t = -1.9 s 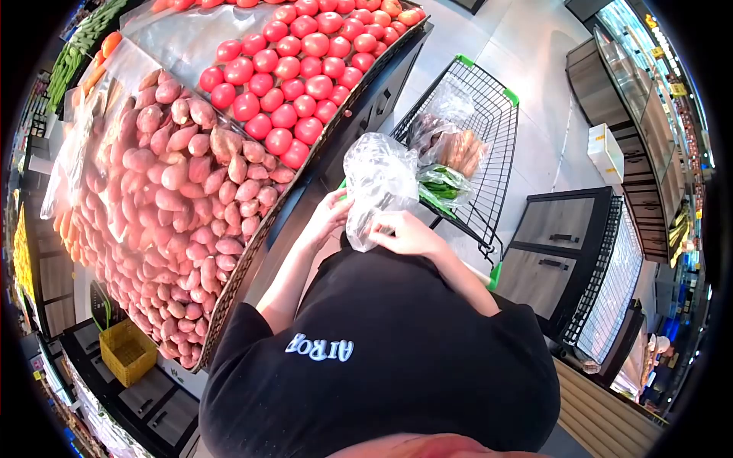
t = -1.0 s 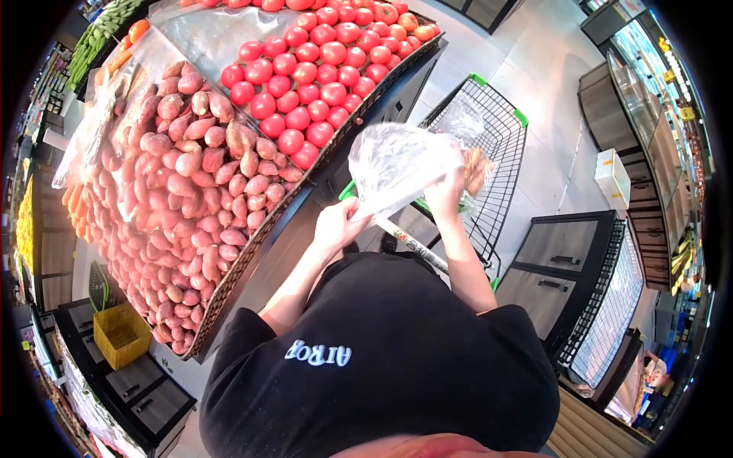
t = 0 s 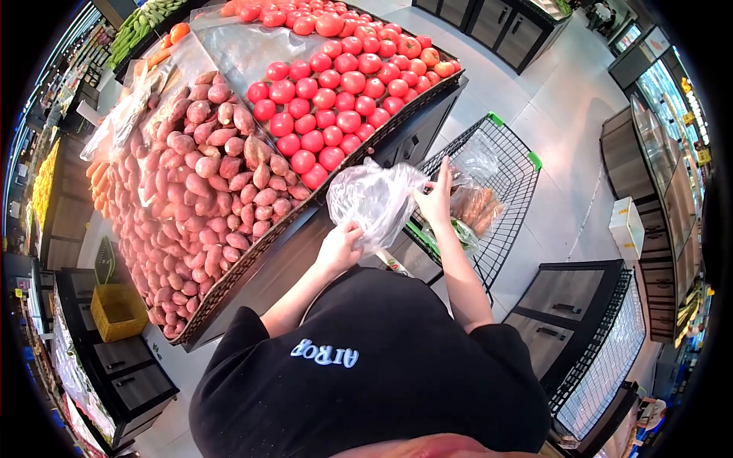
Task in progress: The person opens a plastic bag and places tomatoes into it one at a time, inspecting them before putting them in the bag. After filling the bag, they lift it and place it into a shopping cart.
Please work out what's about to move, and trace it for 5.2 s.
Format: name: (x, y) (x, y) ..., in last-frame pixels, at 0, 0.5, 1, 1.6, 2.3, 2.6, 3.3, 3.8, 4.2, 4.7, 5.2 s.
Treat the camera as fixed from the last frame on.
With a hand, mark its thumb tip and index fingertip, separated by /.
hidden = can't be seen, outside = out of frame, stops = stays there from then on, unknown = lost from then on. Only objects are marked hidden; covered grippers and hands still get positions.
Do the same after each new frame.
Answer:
clear plastic bag: (372, 200) (374, 205) (396, 210) (420, 204) (386, 135) (370, 127) (370, 113) (375, 134) (359, 124) (342, 96) (338, 90)
wire shopping cart with green corners: (475, 200) (475, 200) (475, 200) (475, 200) (494, 164) (495, 152) (491, 128) (481, 115) (480, 111) (470, 94) (470, 94)
left hand: (359, 247)/(360, 235) (382, 246)/(378, 229) (350, 194)/(345, 192) (388, 209)/(387, 206) (343, 140)/(341, 141) (330, 136)/(326, 136) (336, 128)/(330, 128) (344, 141)/(319, 143) (329, 138)/(311, 140) (317, 108)/(303, 109) (331, 92)/(312, 77)
right hand: (410, 190)/(449, 155) (397, 215)/(403, 202) (429, 216)/(421, 207) (444, 183)/(438, 178) (397, 175)/(403, 167) (407, 158)/(416, 154) (419, 151)/(430, 147) (416, 147)/(428, 146) (424, 147)/(433, 146) (364, 94)/(355, 73) (350, 84)/(347, 81)

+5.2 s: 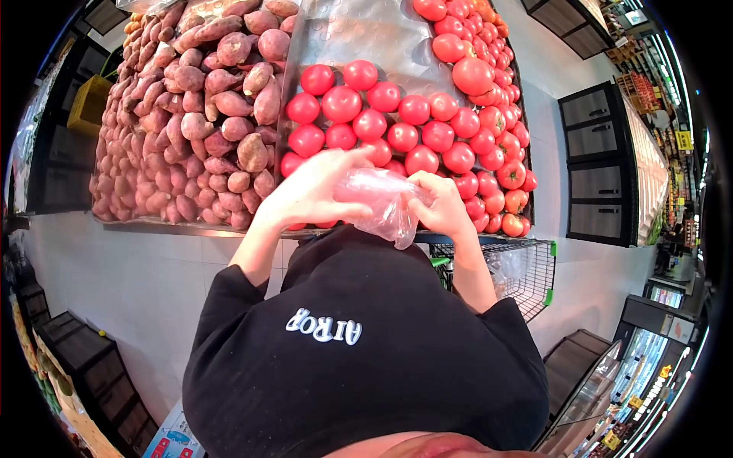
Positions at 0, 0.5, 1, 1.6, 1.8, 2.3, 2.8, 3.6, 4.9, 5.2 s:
clear plastic bag: (381, 203) (383, 211) (390, 193) (359, 210) (360, 210) (368, 186) (365, 189) (360, 192) (353, 199) (353, 197)
left hand: (364, 211)/(371, 157) (336, 165)/(370, 169) (299, 151)/(346, 162) (319, 221)/(313, 204) (328, 229)/(323, 194) (343, 203)/(340, 159) (339, 200)/(338, 167) (340, 207)/(347, 169) (335, 212)/(341, 181) (333, 193)/(331, 179)
right hand: (407, 198)/(409, 190) (467, 215)/(429, 177) (488, 179)/(457, 161) (389, 211)/(402, 221) (386, 226)/(393, 217) (394, 212)/(404, 169) (392, 212)/(398, 169) (380, 212)/(386, 171) (372, 208)/(376, 181) (374, 206)/(380, 177)

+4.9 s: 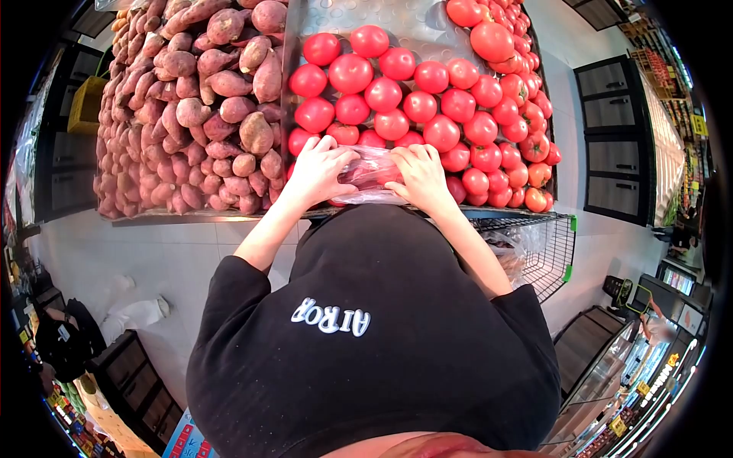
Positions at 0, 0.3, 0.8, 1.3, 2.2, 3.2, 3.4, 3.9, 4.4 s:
clear plastic bag: (369, 175) (369, 174) (378, 174) (392, 172) (392, 172) (375, 171) (374, 172) (370, 179) (377, 181)
red tomato: (462, 73) (462, 73) (460, 70) (433, 118) (386, 176) (360, 180) (355, 182) hidden hidden
left hand: (350, 191)/(354, 157) (347, 171)/(344, 156) (351, 177)/(340, 179) (384, 174)/(379, 123) (401, 204)/(391, 145) (330, 159)/(327, 154) (324, 152)/(327, 147) (327, 158)/(336, 155) (336, 183)/(341, 150)
right hand: (390, 185)/(393, 156) (391, 182)/(398, 151) (461, 88)/(459, 59) (442, 138)/(429, 93) (377, 208)/(407, 156) (364, 199)/(351, 171) (367, 195)/(348, 179) (408, 192)/(403, 175) (400, 178)/(400, 154)

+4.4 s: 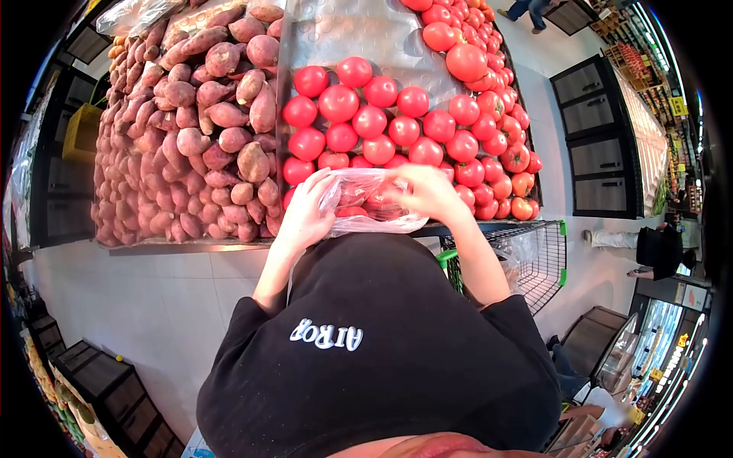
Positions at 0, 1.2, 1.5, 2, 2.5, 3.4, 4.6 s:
clear plastic bag: (369, 200) (342, 201) (342, 201) (342, 201) (342, 201) (360, 200) (372, 203)
red tomato: (412, 102) (371, 186) (370, 183) (369, 192) (377, 183) (401, 184) hidden
left hand: (331, 207)/(333, 176) (373, 209)/(361, 157) (372, 205)/(360, 156) (372, 215)/(373, 196) (381, 217)/(373, 157) (362, 227)/(361, 214) (358, 216)/(360, 208)
right hand: (389, 198)/(388, 176) (362, 216)/(384, 151) (367, 214)/(380, 156) (374, 196)/(367, 174) (405, 160)/(376, 163) (398, 181)/(396, 168) (382, 106)/(387, 77)

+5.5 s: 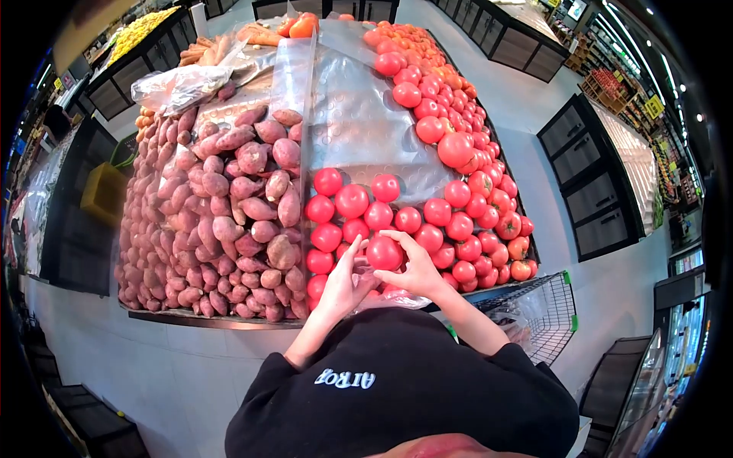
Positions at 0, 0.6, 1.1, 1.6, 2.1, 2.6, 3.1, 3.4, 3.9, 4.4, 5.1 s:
clear plastic bag: (389, 298) (389, 298) (389, 298) (378, 284) (386, 283) (385, 283) (394, 295) (394, 295) (394, 295) (380, 286) (389, 281)
red tomato: (385, 252) (383, 265) (391, 267) (373, 277) (363, 280) (363, 280) hidden hidden hidden hidden hidden
red tomato: (408, 220) (408, 220) (408, 220) (408, 220) (406, 219) (408, 214) (392, 267) (393, 269) (390, 266) (396, 274) (386, 268)
left hand: (379, 280)/(364, 237) (386, 284)/(371, 241) (383, 287)/(378, 250) (357, 269)/(350, 260) (353, 265)/(348, 253) (356, 268)/(350, 252) (388, 289)/(381, 248) (390, 290)/(383, 250) (386, 287)/(379, 247) (362, 270)/(353, 248) (362, 262)/(358, 249)
right hand: (378, 276)/(382, 232) (384, 281)/(387, 246) (401, 259)/(392, 262) (380, 290)/(374, 268) (403, 236)/(403, 221) (407, 230)/(411, 198) (404, 252)/(385, 253) (411, 251)/(389, 256) (382, 288)/(402, 242) (399, 269)/(392, 262) (421, 249)/(420, 237)

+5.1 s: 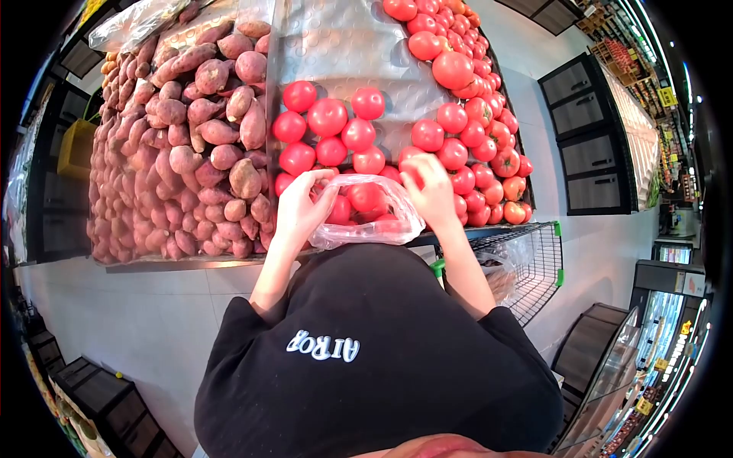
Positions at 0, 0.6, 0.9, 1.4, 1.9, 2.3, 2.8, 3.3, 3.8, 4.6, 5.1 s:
clear plastic bag: (366, 212) (364, 212) (364, 211) (332, 207) (332, 207) (332, 207) (358, 212) (361, 203) (362, 208) (366, 212) (367, 211)
red tomato: (427, 135) (425, 134) (400, 151) (369, 200) (355, 210) (376, 209) (405, 188) (370, 226) (366, 223) stops
left hand: (336, 188)/(331, 173) (333, 191)/(329, 179) (341, 198)/(327, 162) (375, 226)/(361, 170) (352, 212)/(361, 181) (346, 194)/(387, 235) (357, 239)/(357, 219) (364, 251)/(366, 244) (361, 237)/(358, 230) (353, 230)/(345, 230) (357, 230)/(353, 223)
right hand: (407, 176)/(407, 162) (437, 149)/(421, 118) (393, 179)/(406, 125) (399, 179)/(368, 179) (356, 235)/(369, 182) (381, 208)/(374, 181) (429, 177)/(407, 164) (371, 242)/(358, 217) (386, 227)/(379, 208) (361, 117)/(387, 92) (359, 117)/(382, 87)

